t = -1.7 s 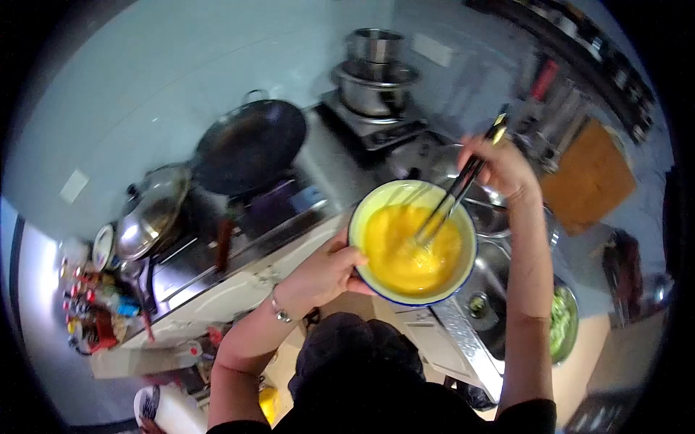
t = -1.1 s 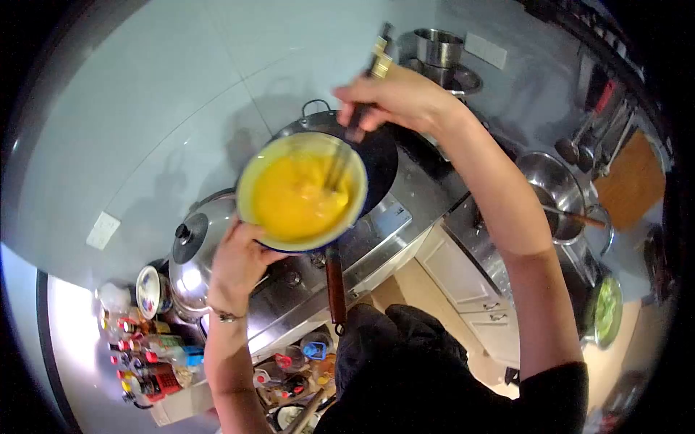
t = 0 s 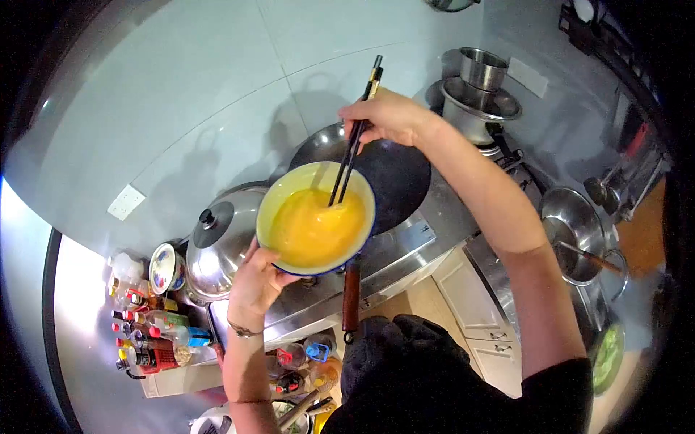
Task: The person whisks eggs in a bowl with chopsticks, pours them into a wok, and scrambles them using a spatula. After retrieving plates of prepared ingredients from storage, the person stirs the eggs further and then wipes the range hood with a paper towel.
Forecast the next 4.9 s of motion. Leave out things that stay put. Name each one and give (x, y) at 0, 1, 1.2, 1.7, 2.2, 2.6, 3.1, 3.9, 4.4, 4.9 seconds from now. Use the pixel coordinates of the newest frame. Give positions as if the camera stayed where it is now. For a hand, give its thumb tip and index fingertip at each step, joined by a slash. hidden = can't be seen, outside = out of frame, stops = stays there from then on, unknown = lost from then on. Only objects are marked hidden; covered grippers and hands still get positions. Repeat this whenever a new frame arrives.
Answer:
pale green enamel bowl with blue rim: (316, 218) (327, 159) (345, 135) (342, 98) (336, 123) (341, 112) (292, 140) (313, 142) (314, 135) (325, 123)
pair of black chopsticks: (356, 132) (367, 153) (384, 155) (375, 146) (404, 179) (460, 257) (490, 308) (519, 277) stops
metal spatula with wooden handle: (580, 253) (580, 253) (580, 253) (580, 253) (580, 253) (580, 253) (580, 253) (572, 256) (597, 254) (435, 168)
left hand: (276, 249)/(279, 224) (311, 161)/(315, 137) (332, 133)/(356, 114) (318, 101)/(354, 73) (319, 136)/(342, 97) (323, 149)/(359, 110) (281, 156)/(278, 117) (307, 142)/(305, 114) (293, 157)/(307, 114) (312, 141)/(302, 113)
right hand: (341, 108)/(347, 126) (363, 151)/(363, 151) (394, 167)/(382, 155) (392, 171)/(379, 158) (400, 187)/(399, 176) (395, 188)/(381, 178) (491, 330)/(490, 318) (589, 270)/(592, 268) (602, 309)/(609, 294) (493, 258)/(495, 221)

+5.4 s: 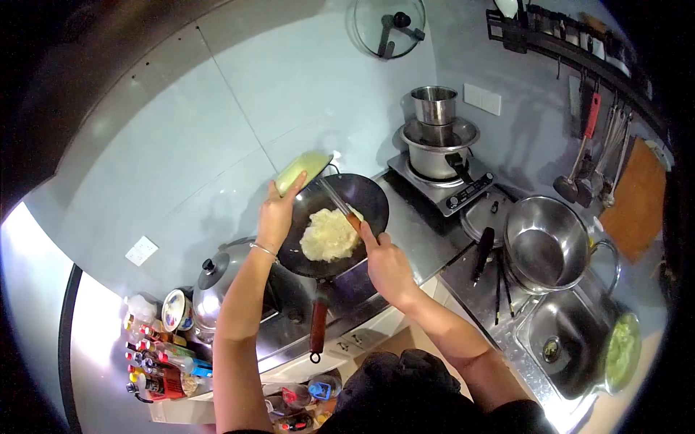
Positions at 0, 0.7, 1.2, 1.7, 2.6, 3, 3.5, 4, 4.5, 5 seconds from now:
pale green enamel bowl with blue rim: (302, 171) (219, 252) outside stops
metal spatula with wooden handle: (342, 206) (379, 234) (344, 219) (362, 218) (351, 196) (349, 212) (342, 237) (335, 223) (353, 195) (373, 202)
left hand: (282, 202)/(302, 173) (224, 283)/(213, 272) outside outside (313, 329)/(327, 325) (329, 325)/(332, 328) (314, 340)/(337, 336) outside (315, 369)/(315, 357) (320, 328)/(332, 326)
right hand: (378, 256)/(369, 226) (420, 232)/(406, 232) (383, 216)/(380, 207) (371, 199)/(377, 189) (402, 203)/(405, 200) (395, 234)/(387, 223) (359, 252)/(357, 244) (372, 248)/(364, 230) (385, 209)/(386, 208) (390, 182)/(394, 184)

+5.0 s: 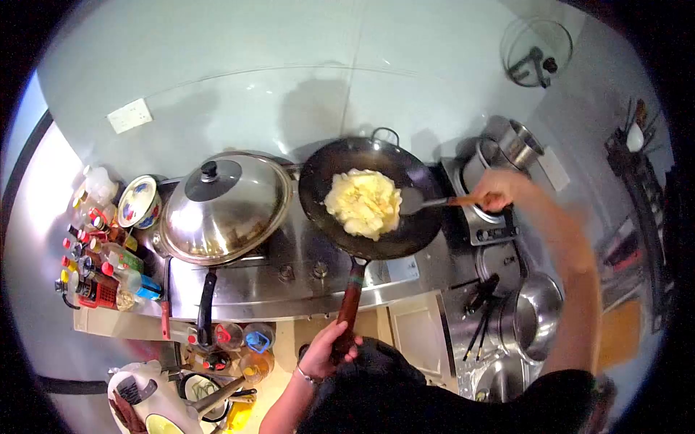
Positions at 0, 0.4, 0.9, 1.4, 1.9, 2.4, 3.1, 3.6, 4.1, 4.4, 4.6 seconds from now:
metal spatula with wooden handle: (440, 202) (403, 203) (419, 218) (393, 206) (428, 253) hidden hidden (431, 264) (394, 219) (393, 209) (395, 230)
left hand: (341, 322)/(350, 321) (301, 352)/(292, 332) (293, 355)/(276, 335) (308, 368)/(302, 356) (391, 389)/(395, 378) (498, 388)/(496, 388) (501, 397)/(498, 395) (299, 396)/(290, 394) (310, 360)/(320, 348) (342, 325)/(351, 318) (335, 328)/(338, 316)
right hand: (475, 199)/(474, 201) (456, 245)/(449, 225) (471, 266)/(468, 244) (423, 249)/(421, 231) (442, 297)/(444, 292) (526, 365)/(528, 364) (518, 353)/(515, 351) (490, 369)/(491, 363) (420, 249)/(424, 244) (430, 231)/(433, 229) (429, 255)/(431, 251)

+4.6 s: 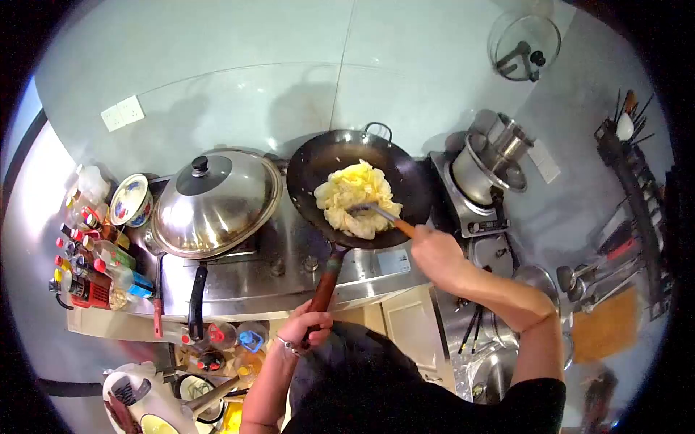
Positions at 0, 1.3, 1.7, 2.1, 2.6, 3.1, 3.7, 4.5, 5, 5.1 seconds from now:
metal spatula with wooden handle: (389, 216) (408, 168) (434, 195) (381, 179) (392, 188) (396, 199) (378, 175) (381, 174) (382, 183) (383, 193)
left hand: (328, 316)/(332, 304) (288, 332)/(296, 316) (313, 323)/(307, 299) (312, 324)/(305, 300) (299, 339)/(299, 321) (281, 346)/(278, 333) (297, 343)/(296, 330) (292, 331)/(294, 320) (308, 319)/(310, 304) (311, 317)/(313, 304)
right hand: (424, 242)/(425, 238) (451, 156)/(466, 157) (477, 178)/(482, 178) (434, 203)/(427, 187) (420, 225)/(417, 211) (428, 228)/(427, 219) (408, 201)/(410, 198) (437, 192)/(429, 180) (413, 215)/(411, 207) (413, 219)/(411, 212)

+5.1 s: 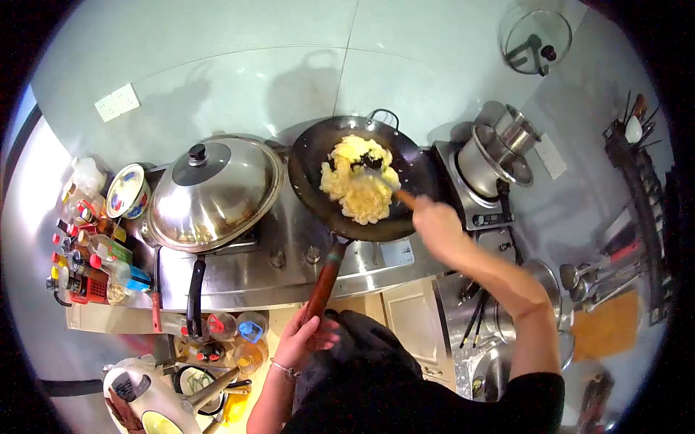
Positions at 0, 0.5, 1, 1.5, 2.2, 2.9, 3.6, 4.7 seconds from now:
metal spatula with wooden handle: (391, 188) (402, 194) (390, 211) (440, 165) (398, 186) (382, 198) (416, 181) (412, 175)
right hand: (421, 215)/(420, 208) (444, 223)/(441, 215) (425, 239)/(421, 228) (487, 168)/(490, 171) (452, 216)/(444, 196) (422, 230)/(419, 220) (452, 209)/(439, 190) (446, 216)/(441, 200)

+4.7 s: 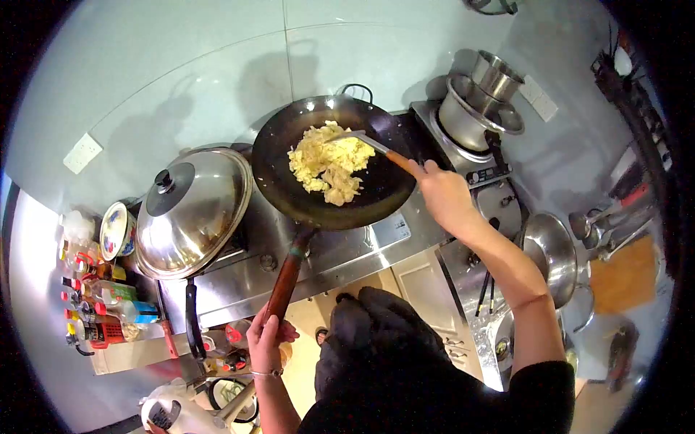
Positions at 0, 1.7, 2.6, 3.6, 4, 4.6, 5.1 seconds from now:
black-framed glass cabinet door: hidden outside outside hidden hidden (585, 431) outside
right hand: (428, 187)/(419, 169) outside outside unknown

